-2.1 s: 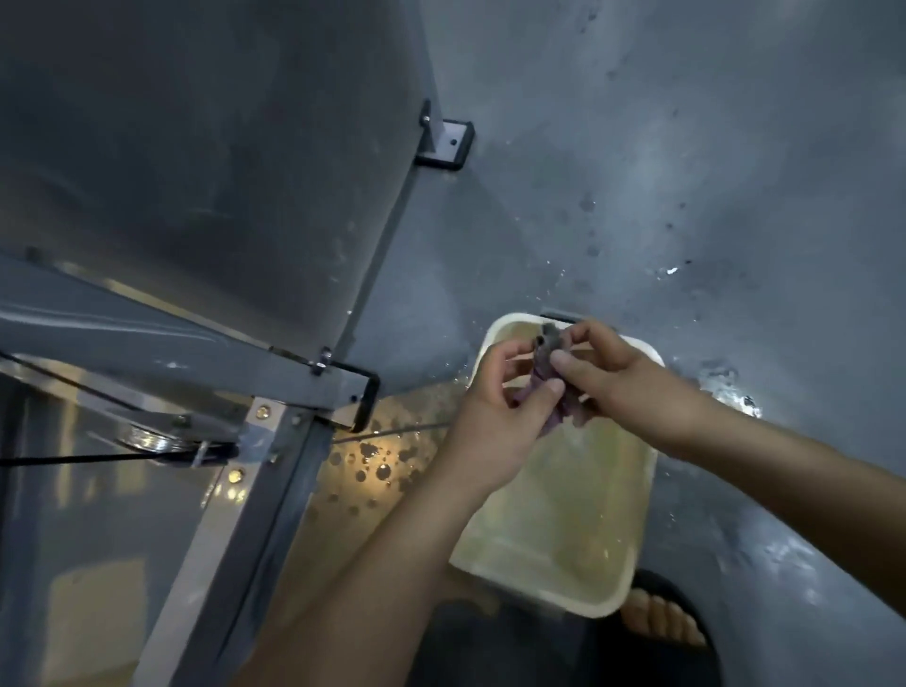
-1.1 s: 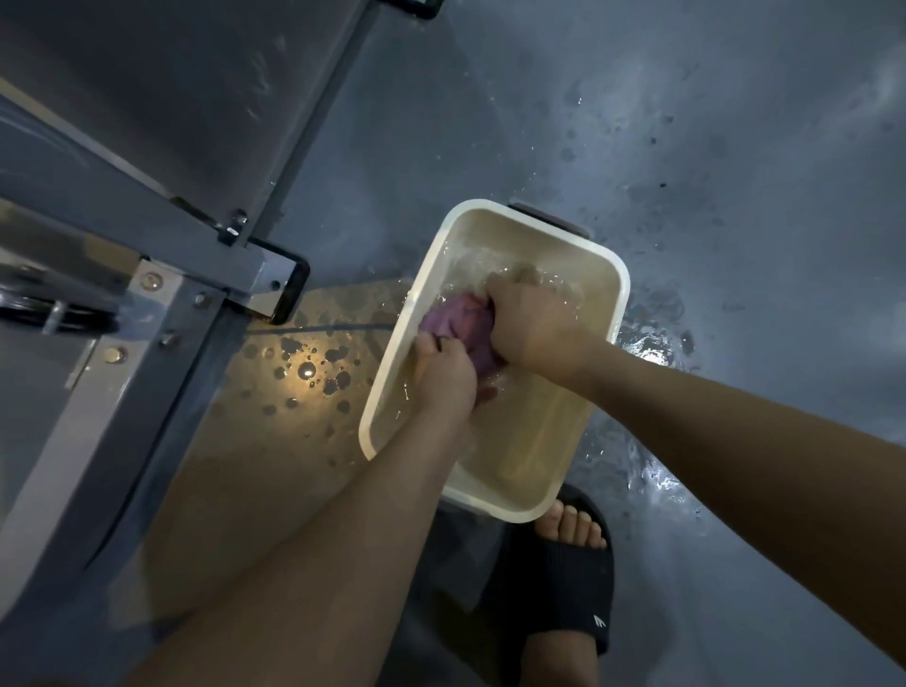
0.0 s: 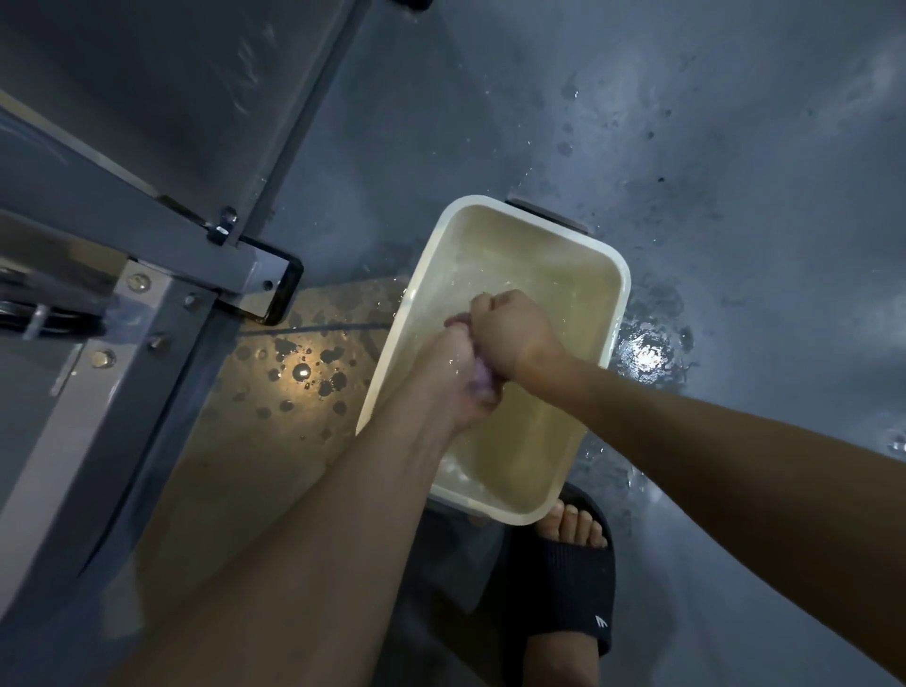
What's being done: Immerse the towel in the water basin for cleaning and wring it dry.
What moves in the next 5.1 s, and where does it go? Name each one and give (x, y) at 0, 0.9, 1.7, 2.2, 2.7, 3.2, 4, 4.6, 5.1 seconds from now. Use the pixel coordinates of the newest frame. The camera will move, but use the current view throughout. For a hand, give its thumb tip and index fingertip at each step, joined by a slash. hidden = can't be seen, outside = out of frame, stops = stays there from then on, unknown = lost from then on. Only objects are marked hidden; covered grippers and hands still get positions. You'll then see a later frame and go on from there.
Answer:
purple and gray towel: (483, 374) (487, 330) (469, 329) (489, 357) (480, 333) (465, 377) (466, 371) (480, 330) (474, 397)
left hand: (473, 328)/(482, 331) (465, 368)/(468, 323) (474, 342)/(478, 338) (490, 304)/(500, 333) (447, 321)/(463, 335) (437, 339)/(467, 350) (461, 324)/(485, 339) (452, 315)/(449, 319) (474, 336)/(504, 348)
right hand: (482, 299)/(473, 325) (519, 268)/(506, 261) (494, 313)/(504, 307) (489, 281)/(496, 333) (498, 269)/(512, 279) (448, 306)/(458, 363) (464, 303)/(470, 356) (498, 265)/(512, 274) (459, 354)/(461, 357)

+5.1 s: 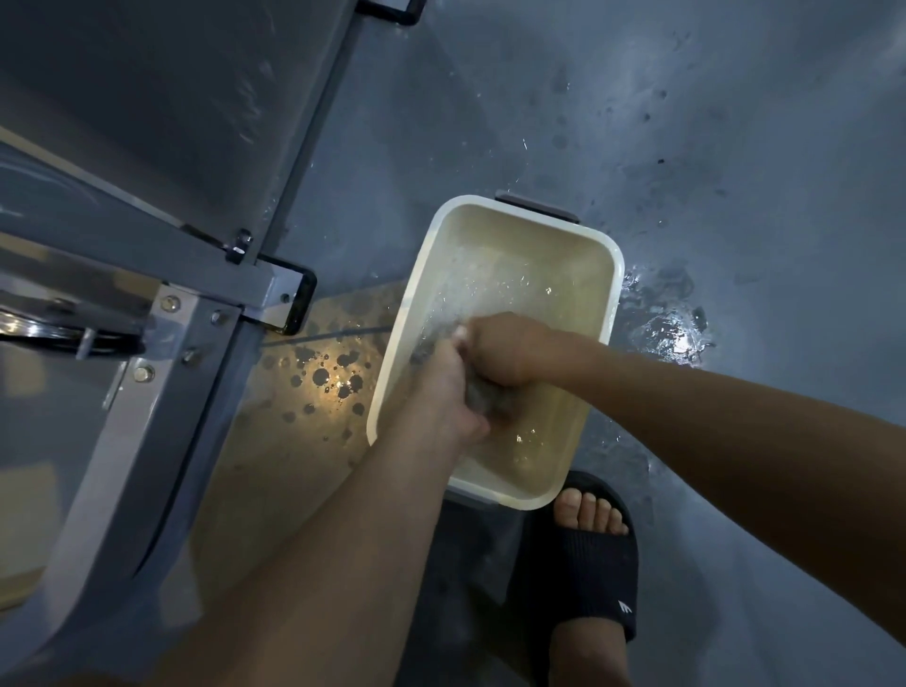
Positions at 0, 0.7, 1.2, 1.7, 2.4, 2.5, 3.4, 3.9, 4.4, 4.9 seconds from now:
purple and gray towel: (481, 391) (470, 364) (477, 384) (503, 345) (471, 389) (462, 385) (473, 366) (487, 358) (477, 329) (471, 332)
left hand: (477, 332)/(506, 341) (462, 291)/(491, 307) (475, 353)/(490, 349) (489, 295)/(508, 325) (451, 325)/(493, 336) (461, 332)/(484, 340) (464, 334)/(494, 342) (485, 344)/(489, 352) (465, 356)/(451, 311) (469, 309)/(484, 315)
right hand: (465, 350)/(468, 354) (452, 281)/(473, 333) (468, 327)/(468, 325) (491, 274)/(499, 319) (453, 323)/(468, 365) (449, 315)/(476, 371) (466, 361)/(472, 368) (489, 294)/(492, 342) (495, 321)/(524, 293) (488, 312)/(494, 327)

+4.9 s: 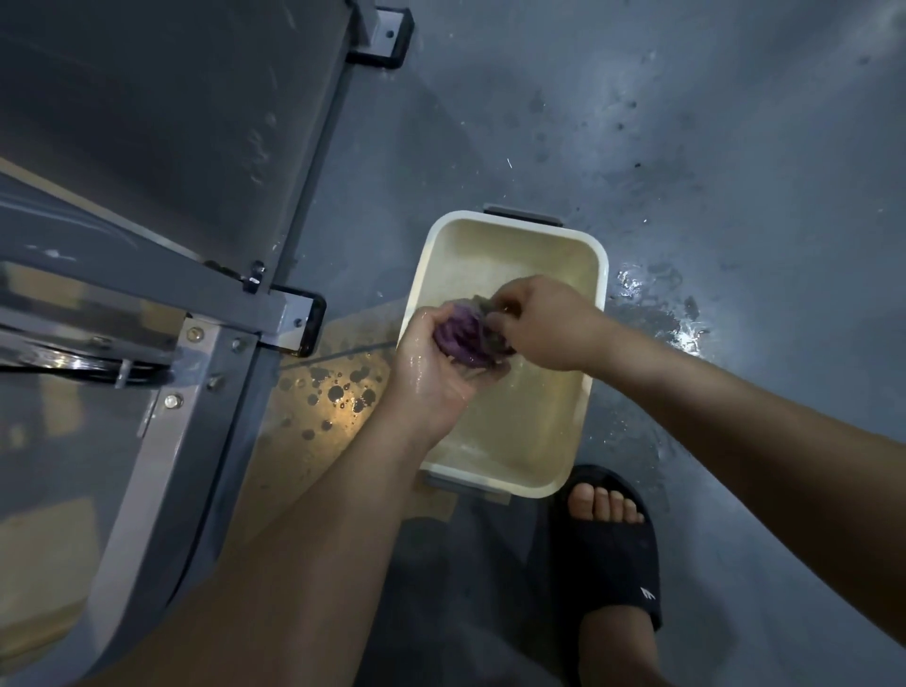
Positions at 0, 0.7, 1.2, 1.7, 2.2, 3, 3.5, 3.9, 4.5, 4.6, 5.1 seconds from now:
purple and gray towel: (471, 334) (482, 355) (490, 332) (493, 331) (497, 342) (503, 360) (484, 328) (490, 339) (498, 353) (490, 332) (492, 345)
left hand: (467, 313)/(481, 317) (509, 397)/(491, 379) (476, 327)/(465, 335) (525, 287)/(531, 313) (524, 382)/(509, 364) (483, 380)/(478, 379) (509, 380)/(487, 354) (508, 410)/(486, 387) (482, 362)/(475, 373) (497, 365)/(478, 367) (470, 383)/(467, 393)
right hand: (486, 314)/(493, 328) (503, 338)/(504, 326) (497, 361)/(518, 349) (492, 343)/(501, 343) (528, 341)/(463, 299) (518, 349)/(533, 354) (506, 339)/(480, 290) (515, 339)/(521, 346) (513, 353)/(513, 353) (515, 334)/(502, 306) (525, 360)/(519, 367)

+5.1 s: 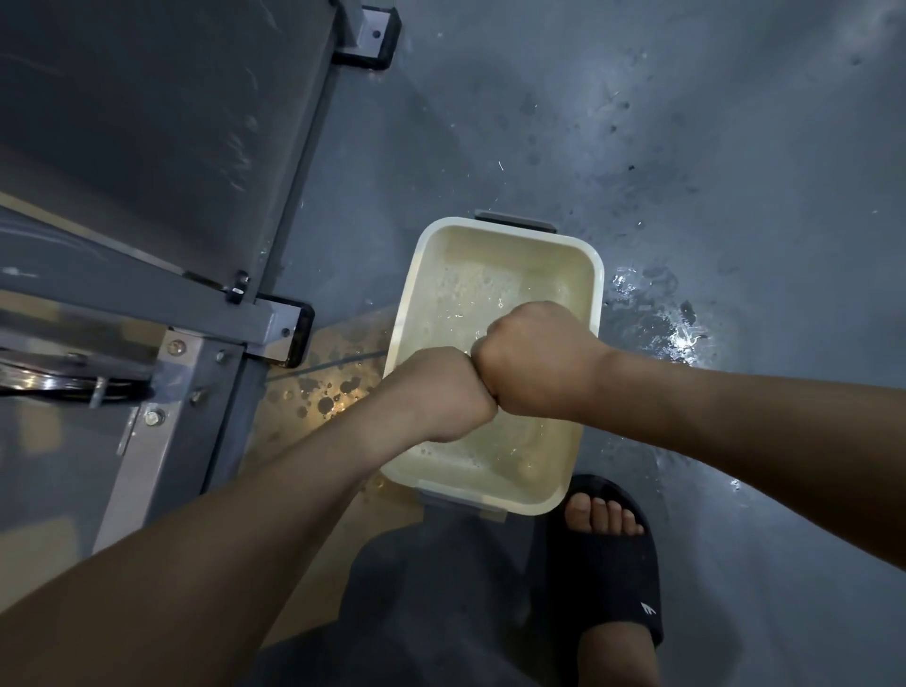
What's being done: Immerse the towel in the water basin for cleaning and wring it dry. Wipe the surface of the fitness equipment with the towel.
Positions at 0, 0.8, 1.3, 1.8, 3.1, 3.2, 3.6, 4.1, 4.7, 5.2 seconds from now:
purple and gray towel: (485, 357) (488, 379) (352, 231) hidden hidden hidden hidden outside outside outside
left hand: (463, 396)/(460, 408) (489, 399)/(468, 403) (346, 240)/(324, 199) unknown
right hand: (519, 371)/(514, 379) (537, 391)/(512, 344) (336, 178)/(346, 192) unknown

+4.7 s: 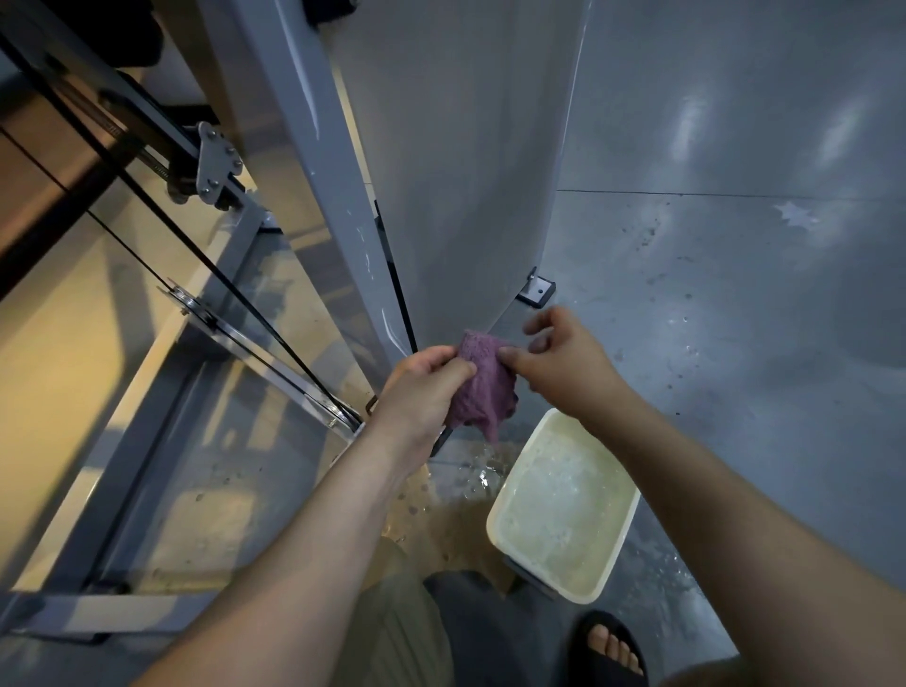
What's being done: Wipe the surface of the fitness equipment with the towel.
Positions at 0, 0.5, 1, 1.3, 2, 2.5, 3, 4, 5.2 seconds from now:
purple and gray towel: (483, 382) (456, 385) (435, 389) (412, 381) (408, 383) (407, 385) (396, 380) (403, 370) (401, 356)
left hand: (472, 367)/(482, 364) (413, 402)/(432, 383) (377, 392)/(357, 329) (366, 383)/(358, 327) (364, 389)/(353, 329) (362, 388)/(355, 330) (357, 382)/(355, 328) (360, 371)/(360, 326) (348, 350)/(356, 326)
right hand: (502, 346)/(523, 336) (461, 380)/(455, 368) (437, 388)/(433, 377) (415, 384)/(406, 378) (411, 380)/(412, 384) (412, 381)/(409, 386) (395, 389)/(388, 393) (407, 369)/(391, 366) (401, 349)/(392, 355)

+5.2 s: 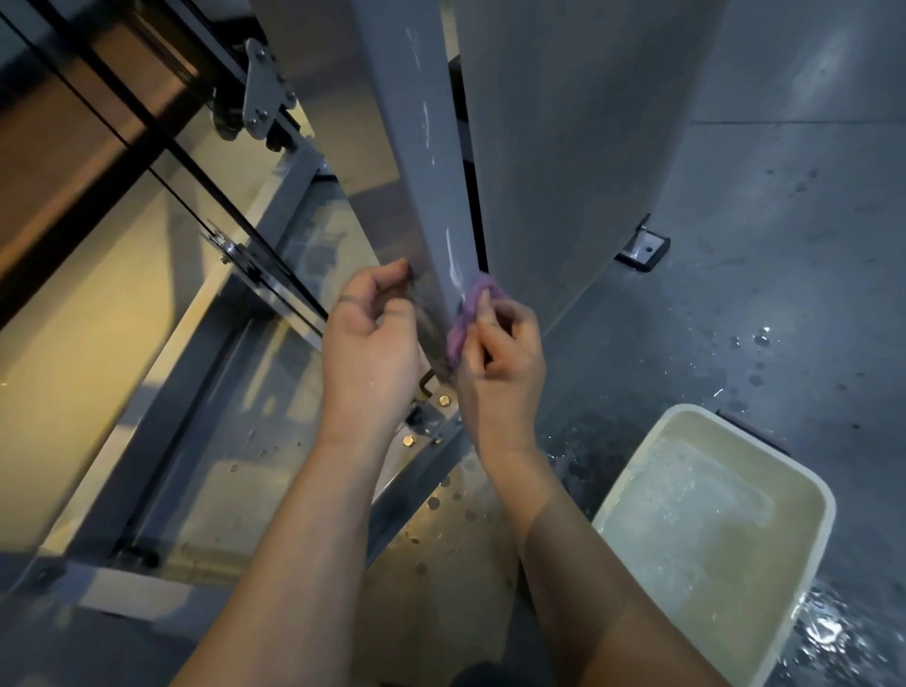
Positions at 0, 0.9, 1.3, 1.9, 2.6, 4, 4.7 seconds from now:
purple and gray towel: (473, 312) (464, 237) (460, 217) (475, 321) (470, 343) (401, 88) outside
left hand: (395, 298)/(407, 262) (387, 304)/(379, 220) (390, 312)/(381, 219) (387, 308)/(379, 213) (381, 314)/(385, 216) (287, 223)/(256, 28) (235, 63)/outside
right hand: (474, 301)/(459, 309) (467, 268)/(452, 221) (463, 262)/(449, 205) (460, 317)/(454, 340) (481, 332)/(486, 336) (440, 34)/(443, 92) outside

